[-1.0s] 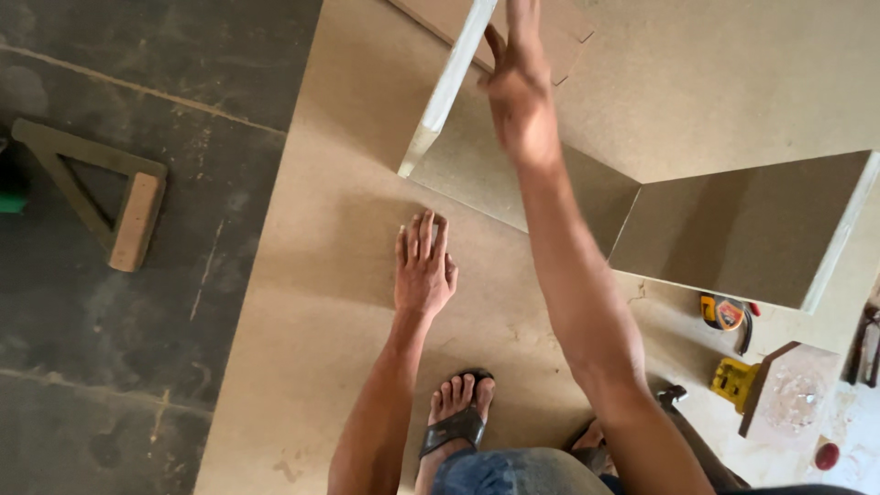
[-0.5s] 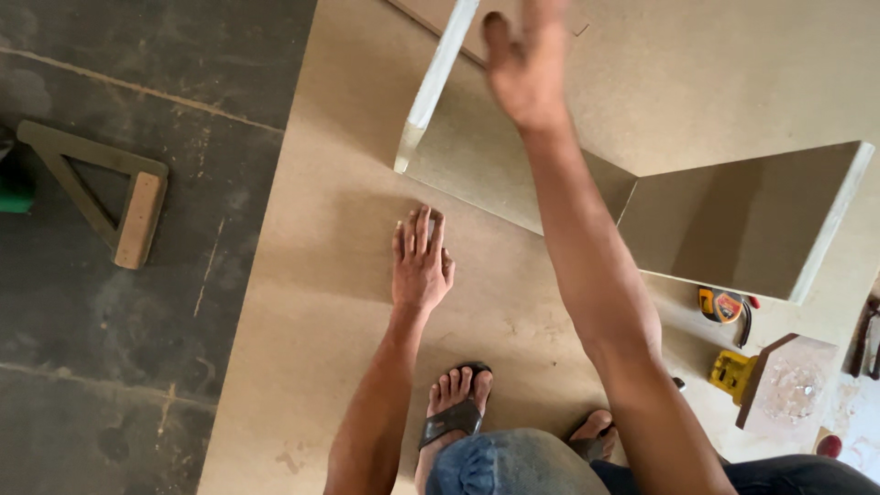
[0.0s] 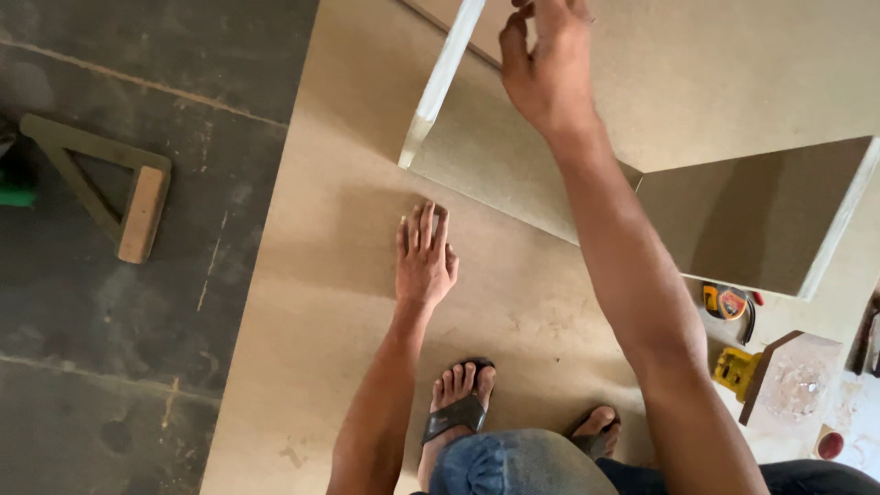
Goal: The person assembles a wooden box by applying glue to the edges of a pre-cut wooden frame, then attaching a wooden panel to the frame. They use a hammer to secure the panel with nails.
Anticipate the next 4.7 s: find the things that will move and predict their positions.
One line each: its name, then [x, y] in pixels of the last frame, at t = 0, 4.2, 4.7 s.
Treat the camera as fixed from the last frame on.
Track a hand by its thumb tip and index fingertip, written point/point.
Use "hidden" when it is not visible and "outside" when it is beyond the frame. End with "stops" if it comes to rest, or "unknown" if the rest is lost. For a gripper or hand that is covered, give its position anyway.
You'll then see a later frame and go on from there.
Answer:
rectangular wooden panel with nails: [488, 14] [782, 40] [690, 84]
left hand: [448, 248]/[440, 208] [766, 110]/[749, 117] [666, 148]/[660, 148]
right hand: [524, 30]/outside outside [876, 267]/outside

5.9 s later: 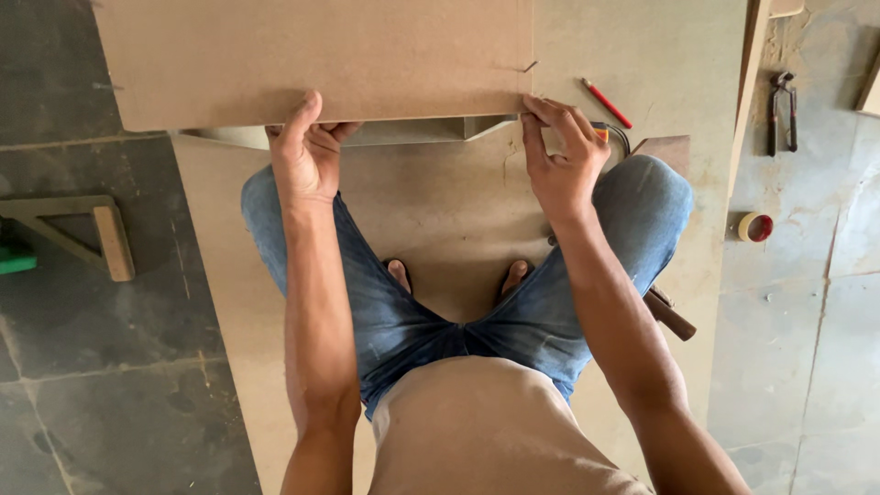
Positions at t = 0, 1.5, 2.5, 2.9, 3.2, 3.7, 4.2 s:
rectangular wooden panel with nails: [316, 48] [363, 76] [370, 68] [382, 73] [384, 70] [390, 83] [391, 84]
left hand: [314, 96]/[304, 71] [329, 105]/[327, 87] [216, 104]/[231, 79] [238, 91]/[243, 70] [239, 93]/[255, 80] [258, 111]/[252, 90] [255, 102]/[256, 97]

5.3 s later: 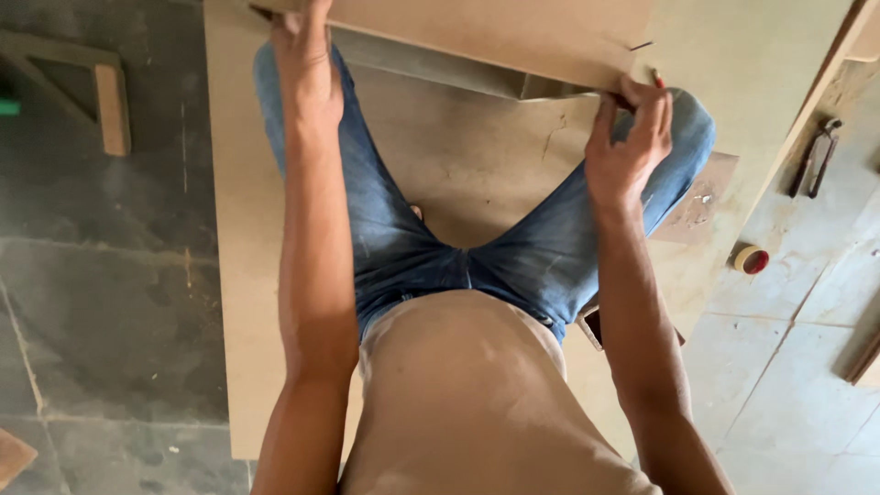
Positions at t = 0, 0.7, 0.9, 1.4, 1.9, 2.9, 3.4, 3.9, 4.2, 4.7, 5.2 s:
rectangular wooden panel with nails: [461, 22] [413, 15] [411, 13] outside outside outside outside outside outside outside outside
ball-peen hammer with wooden handle: [652, 290] [652, 290] [652, 290] [652, 290] [652, 290] [579, 266] [758, 223] [638, 183] [624, 179] stops
left hand: outside outside outside [557, 84]/[570, 27] [567, 111]/outside [555, 112]/outside [547, 107]/outside [566, 96]/outside [565, 99]/outside [537, 104]/outside [548, 104]/outside
right hand: [611, 96]/[626, 83] [579, 98]/[610, 89] [579, 100]/[610, 94] [575, 97]/[604, 88] [608, 147]/[635, 115] [568, 250]/[578, 236] [679, 188]/[689, 150] [567, 179]/[561, 147] [558, 172]/[555, 137] [557, 168]/[558, 137] [550, 170]/[550, 144]

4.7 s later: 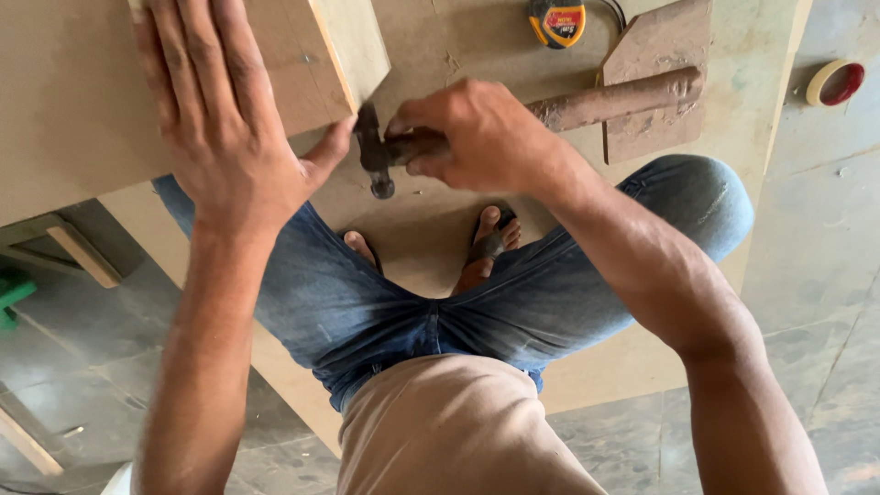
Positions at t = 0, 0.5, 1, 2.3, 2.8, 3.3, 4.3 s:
rectangular wooden panel with nails: [103, 76] [107, 96] [92, 77] [71, 76] [70, 71] [68, 70] [82, 63]
ball-peen hammer with wooden handle: [533, 120] [539, 119] [368, 176] [391, 197] [391, 197] [374, 187] [340, 177]
right hand: [418, 175]/[400, 138] [422, 173]/[405, 143] [348, 170]/[351, 146] [406, 178]/[422, 44] [396, 138]/[412, 106] [370, 194]/[378, 172] [331, 188]/[345, 168]

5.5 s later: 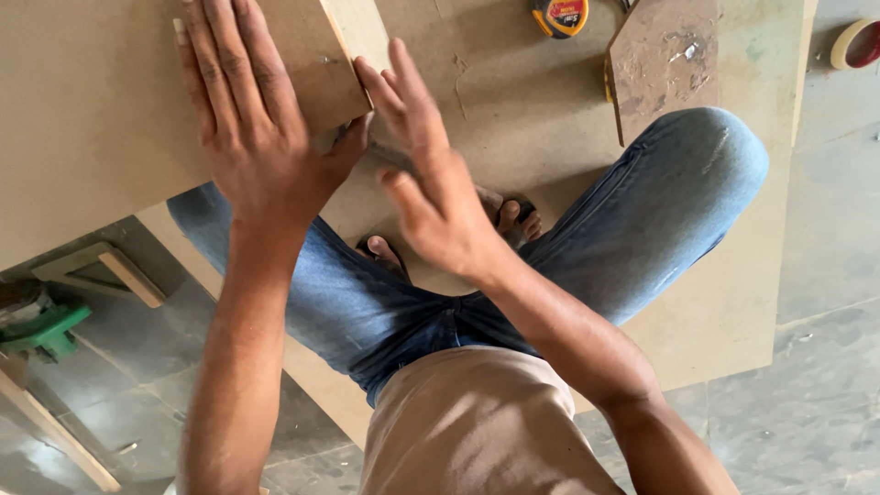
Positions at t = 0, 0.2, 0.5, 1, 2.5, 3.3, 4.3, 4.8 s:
rectangular wooden panel with nails: [117, 89] [118, 90] [122, 88] [126, 90] [91, 84] [79, 84] [65, 84] [70, 80]
ball-peen hammer with wooden handle: [401, 165] [401, 165] [401, 165] [401, 165] [511, 83] [833, 74] [465, 124] [471, 153]
left hand: [364, 114]/[241, 2] [371, 116]/[238, 3] [367, 114]/[238, 3] [370, 115]/outside [388, 76]/outside [389, 86]/outside stops
right hand: [401, 184]/[409, 59] [383, 128]/[396, 6] [394, 161]/[398, 45] [441, 127]/[439, 69] [568, 188]/[594, 117] [621, 236]/[671, 203] [563, 214]/[568, 182] [537, 206]/[557, 156]

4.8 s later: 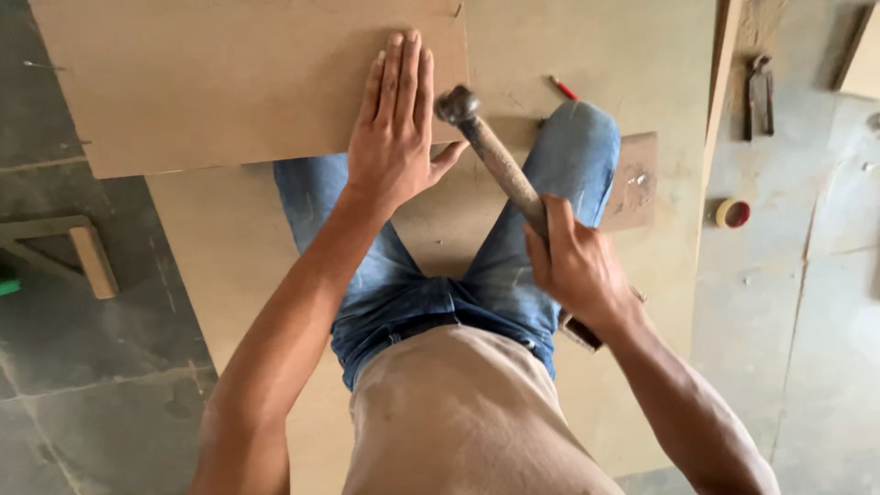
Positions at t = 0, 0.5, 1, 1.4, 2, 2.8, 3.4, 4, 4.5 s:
rectangular wooden panel with nails: [261, 71] [268, 79] [272, 84] [276, 92] [277, 93] [298, 118] [331, 105] [331, 105] [315, 98]
ball-peen hammer with wooden handle: [516, 186] [529, 164] [538, 169] [548, 175] [625, 213] [486, 162] [489, 203] stops
left hand: [459, 143]/[417, 52] [458, 140]/[416, 51] [462, 142]/[419, 56] [459, 142]/[417, 60] [458, 138]/[416, 59] [440, 149]/[415, 100] [480, 166]/[449, 132] [449, 198]/[441, 167] [421, 82]/[417, 67]
right hand: [541, 236]/[560, 206] [542, 225]/[560, 209] [539, 223]/[559, 206] [542, 223]/[558, 208] [546, 233]/[554, 225] [468, 166]/[491, 142] [476, 165]/[500, 147] [471, 129]/[470, 102] [463, 125]/[449, 98]

